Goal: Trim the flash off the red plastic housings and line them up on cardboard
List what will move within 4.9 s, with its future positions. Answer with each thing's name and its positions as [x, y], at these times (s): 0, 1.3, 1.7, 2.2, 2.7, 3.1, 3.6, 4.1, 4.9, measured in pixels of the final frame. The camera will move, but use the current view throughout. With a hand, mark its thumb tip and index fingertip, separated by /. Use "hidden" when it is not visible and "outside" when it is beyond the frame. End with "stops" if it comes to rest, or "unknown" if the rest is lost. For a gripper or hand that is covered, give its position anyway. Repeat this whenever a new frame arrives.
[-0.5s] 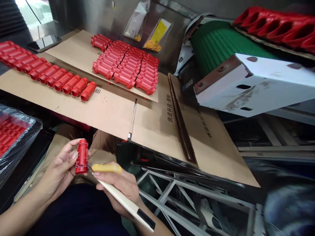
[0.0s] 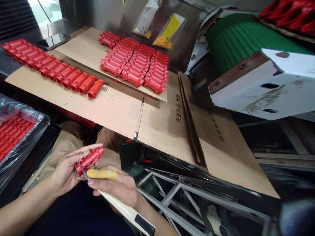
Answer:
red plastic housing: [89, 161] [84, 152] [83, 155] [83, 155] [83, 155] [88, 157] [86, 154] [89, 158] [89, 160]
cream-handled trimming knife: [121, 206] [135, 200] [126, 200] [127, 198] [130, 197] [136, 188] [140, 186] [120, 192] [124, 196]
left hand: [90, 151]/[98, 144] [85, 148]/[85, 139] [86, 157]/[76, 150] [85, 157]/[75, 150] [82, 157]/[76, 150] [88, 155]/[84, 146] [84, 154]/[81, 146] [91, 161]/[87, 155] [90, 161]/[87, 155]
right hand: [93, 192]/[86, 181] [104, 191]/[101, 184] [103, 176]/[101, 166] [105, 176]/[102, 168] [106, 176]/[104, 170] [108, 170]/[104, 167] [112, 175]/[109, 170] [100, 170]/[96, 162] [101, 174]/[98, 165]

